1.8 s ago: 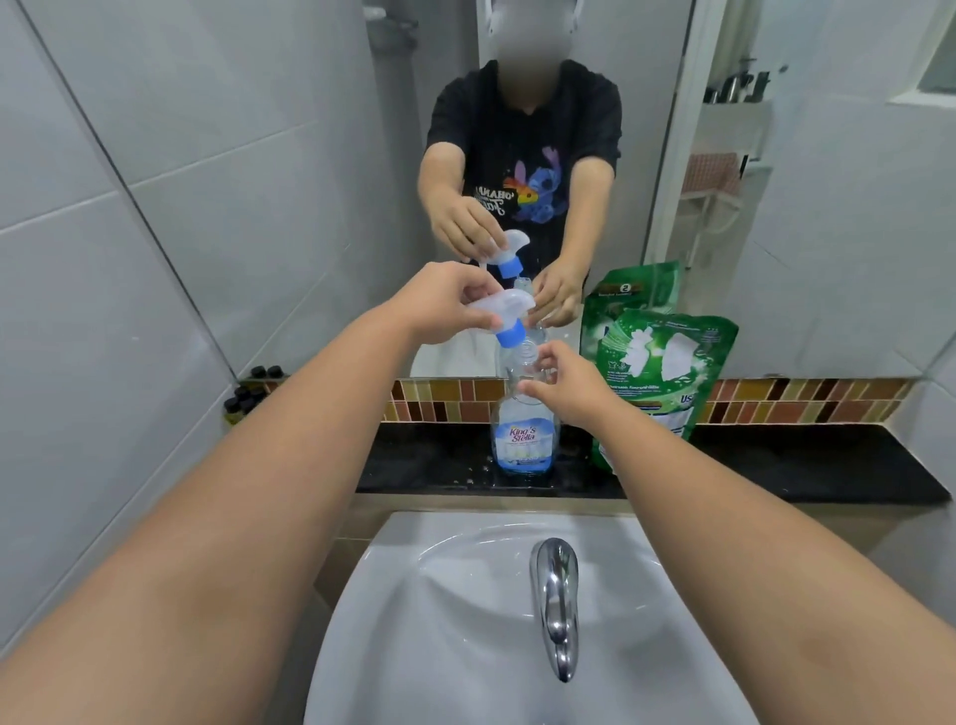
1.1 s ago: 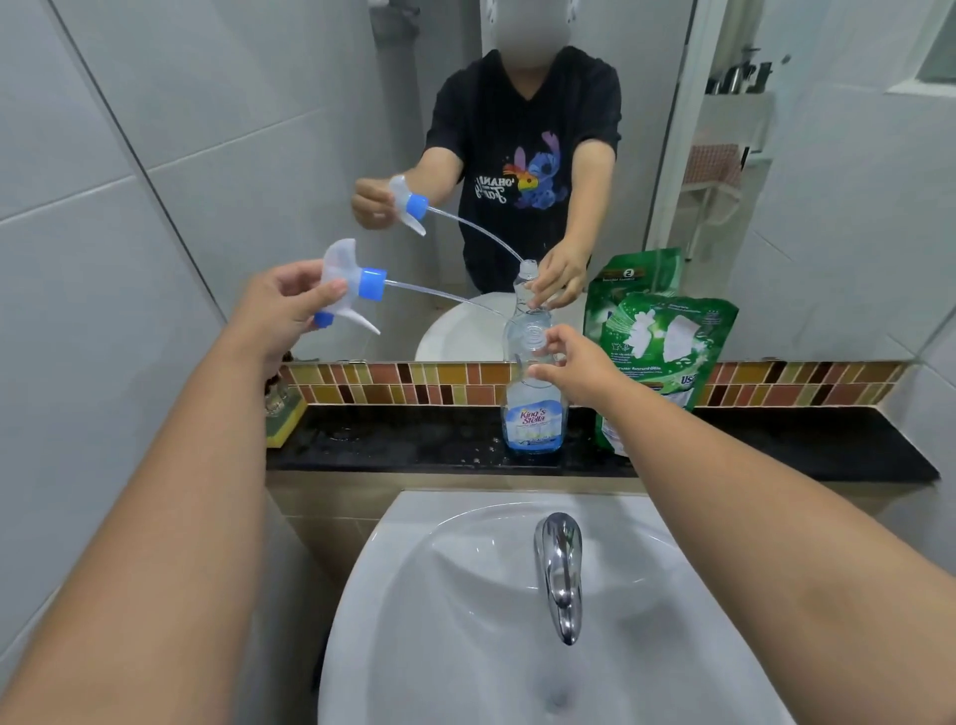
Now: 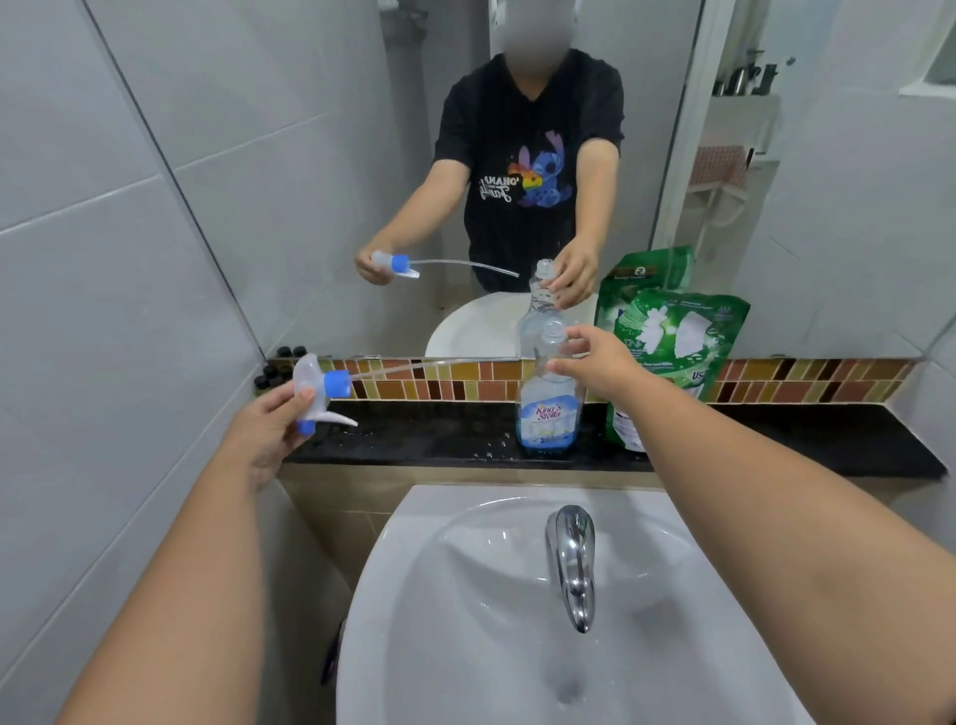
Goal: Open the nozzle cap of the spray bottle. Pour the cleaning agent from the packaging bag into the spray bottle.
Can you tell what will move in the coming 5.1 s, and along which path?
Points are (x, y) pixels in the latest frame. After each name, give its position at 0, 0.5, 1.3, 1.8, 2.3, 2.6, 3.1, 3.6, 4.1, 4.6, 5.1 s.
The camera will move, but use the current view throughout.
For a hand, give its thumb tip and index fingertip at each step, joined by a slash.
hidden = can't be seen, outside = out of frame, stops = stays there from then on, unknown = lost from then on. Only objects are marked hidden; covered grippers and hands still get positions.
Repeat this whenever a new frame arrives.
white and blue spray nozzle with tube: (318, 389) (450, 518) (507, 529) stops
green detergent refill pouch: (675, 359) (675, 359) (675, 359) (675, 359) (663, 356) (680, 293) (663, 260) (642, 256) (633, 249) (628, 234) (620, 230)
left hand: (309, 392)/(311, 385) (449, 513)/(436, 510) (493, 526)/(478, 510) (525, 438)/(510, 414) (558, 421)/(514, 375) (561, 382)/(527, 344) (560, 358)/(536, 332) stops
right hand: (546, 362)/(562, 333) (563, 365)/(576, 336) (723, 443)/(736, 431) (697, 409)/(702, 392) (699, 388)/(693, 395) (741, 323)/(732, 321) (748, 250)/(736, 250) (715, 229)/(703, 227) (693, 204)/(682, 198) (687, 174)/(669, 169) (672, 161)/(659, 158)

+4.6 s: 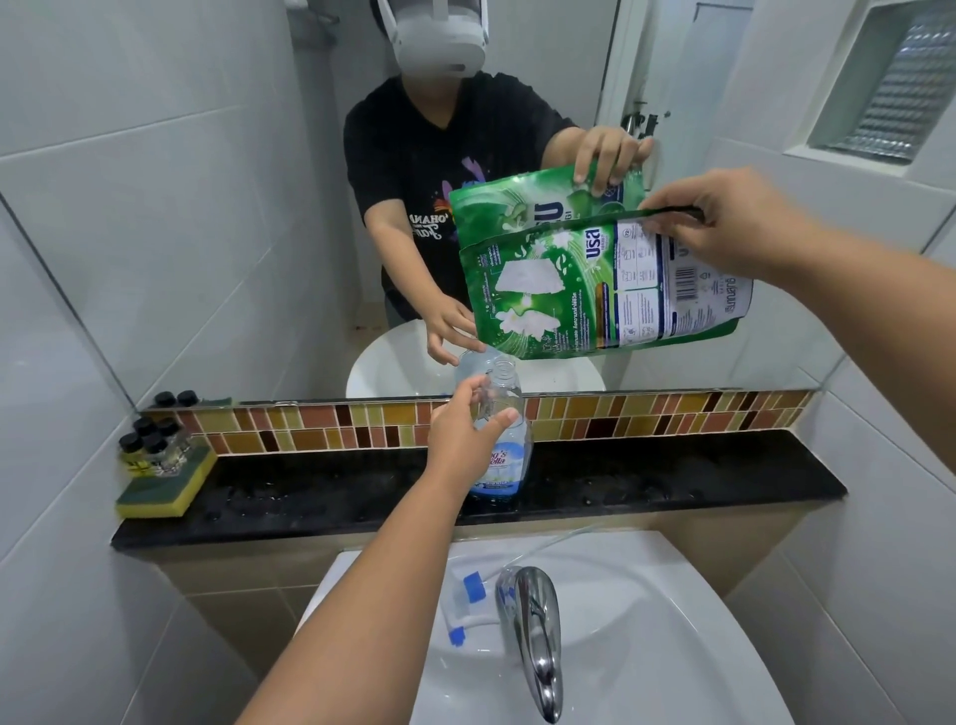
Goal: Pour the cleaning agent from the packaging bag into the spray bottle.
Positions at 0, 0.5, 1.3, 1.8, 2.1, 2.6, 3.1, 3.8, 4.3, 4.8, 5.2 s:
green detergent refill pouch: (605, 286) (599, 281) (590, 280) (589, 280) (586, 280) (591, 279) (597, 274) (600, 276) (604, 298) (609, 304) (607, 319)
right hand: (652, 222)/(632, 215) (641, 207)/(624, 203) (625, 198)/(610, 195) (622, 201)/(606, 195) (617, 201)/(601, 194) (624, 199)/(609, 195) (631, 198)/(617, 194) (638, 202)/(624, 201) (653, 236)/(635, 229) (659, 254)/(647, 250) (666, 281)/(656, 275)

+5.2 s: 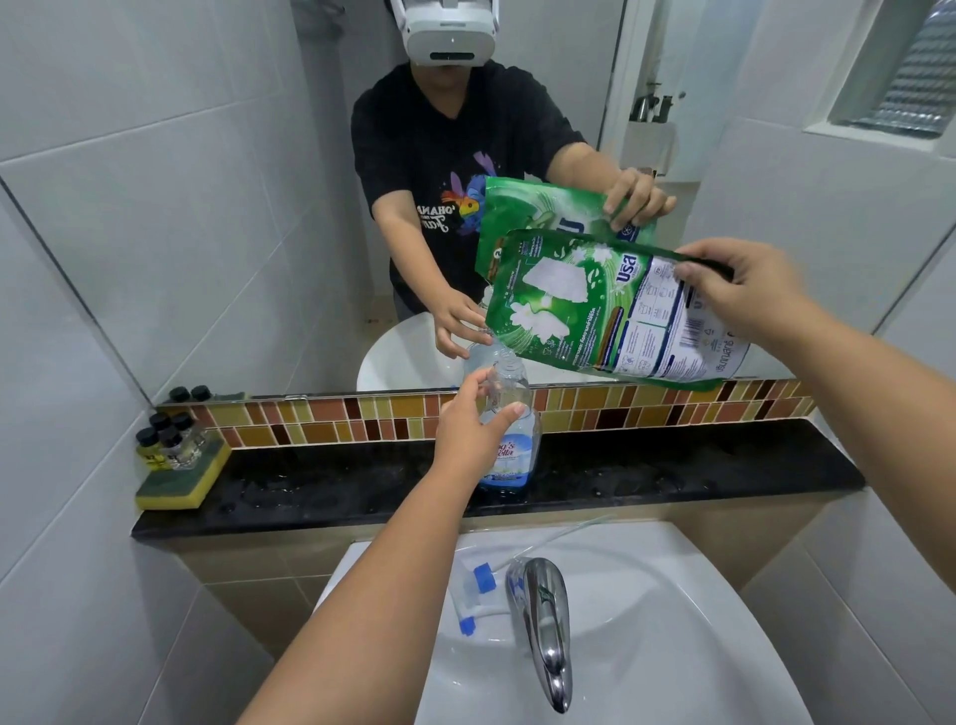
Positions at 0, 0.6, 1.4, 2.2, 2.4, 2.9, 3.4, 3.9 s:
green detergent refill pouch: (614, 308) (614, 322) (613, 322) (619, 315) (620, 309) (622, 301) (620, 305) (613, 341)
right hand: (675, 267)/(664, 262) (688, 296)/(677, 293) (686, 297)/(674, 293) (699, 294)/(687, 290) (703, 290)/(689, 286) (711, 287)/(695, 280) (708, 295)/(694, 288) (692, 339)/(679, 331)

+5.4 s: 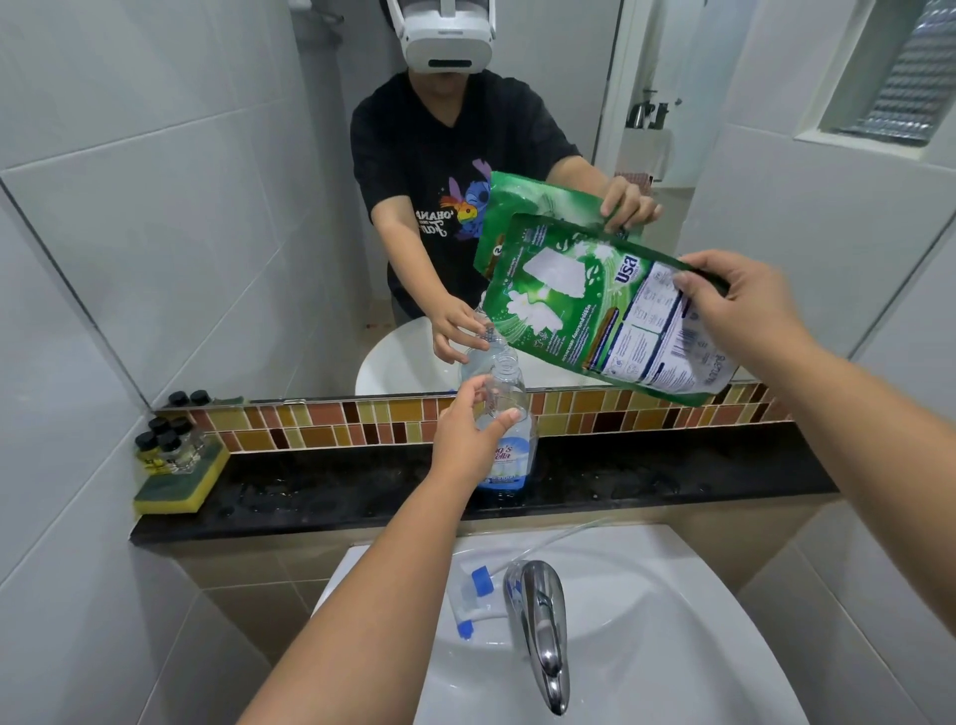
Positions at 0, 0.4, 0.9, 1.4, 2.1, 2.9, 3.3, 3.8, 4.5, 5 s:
green detergent refill pouch: (609, 308) (614, 297) (610, 292) (604, 289) (600, 280) (598, 278) (595, 277) (592, 275) (595, 274) (600, 273)
right hand: (676, 274)/(664, 272) (666, 246)/(654, 243) (654, 229)/(644, 225) (649, 216)/(638, 213) (652, 207)/(632, 200) (647, 199)/(627, 191) (644, 198)/(622, 192) (640, 196)/(619, 190) (641, 197)/(621, 192) (648, 202)/(629, 194)

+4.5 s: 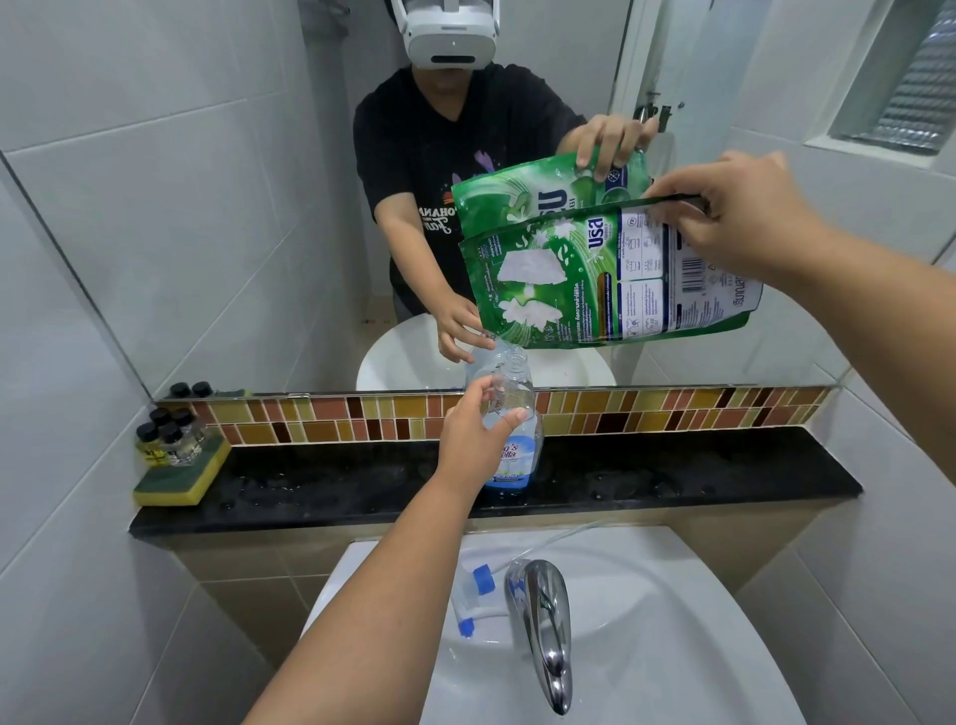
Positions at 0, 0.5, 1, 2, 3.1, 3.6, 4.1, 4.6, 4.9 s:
green detergent refill pouch: (609, 274) (615, 273) (619, 271) (618, 274) (619, 275) (619, 309) (616, 317) (612, 354) (602, 380)
right hand: (659, 198)/(639, 192) (667, 203)/(647, 194) (674, 200)/(653, 195) (672, 199)/(649, 193) (674, 204)/(651, 198) (668, 253)/(654, 248) (675, 277)/(664, 272) (682, 350)/(671, 346) (665, 401)/(656, 394)

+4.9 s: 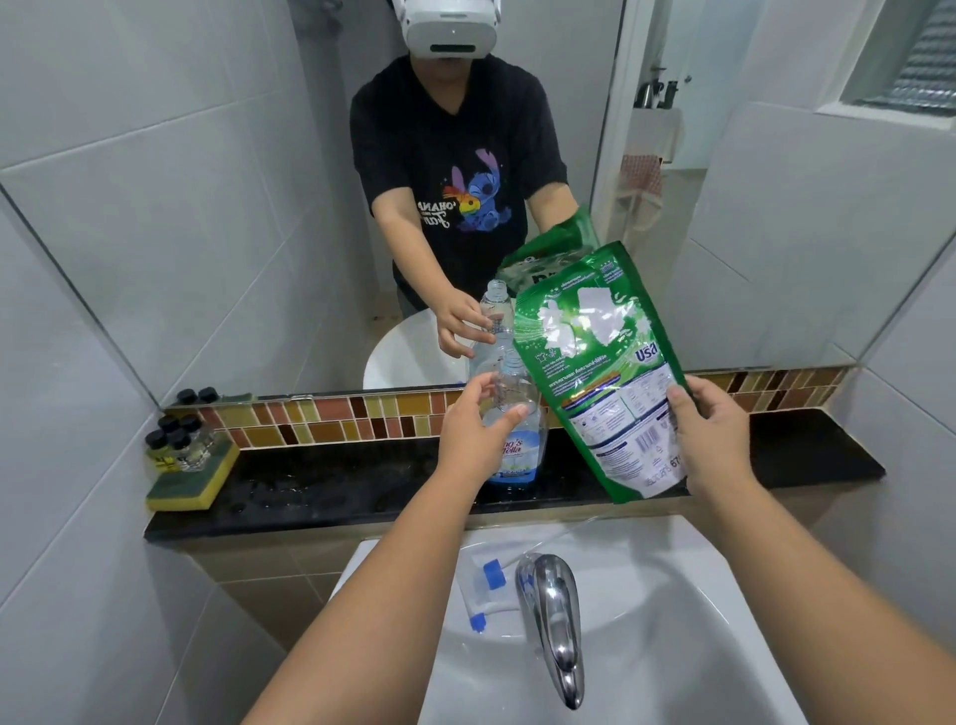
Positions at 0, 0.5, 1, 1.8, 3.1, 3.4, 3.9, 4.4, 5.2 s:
green detergent refill pouch: (605, 371) (600, 370) (616, 354) (626, 346) (622, 282) (617, 275) (606, 267) (601, 264) (599, 262)
right hand: (671, 389)/(661, 383) (659, 401)/(651, 391) (681, 382)/(674, 374) (703, 352)/(690, 343) (669, 216)/(656, 210) (659, 205)/(647, 201) (647, 189)/(633, 189) (644, 184)/(629, 185) (638, 175)/(624, 173)

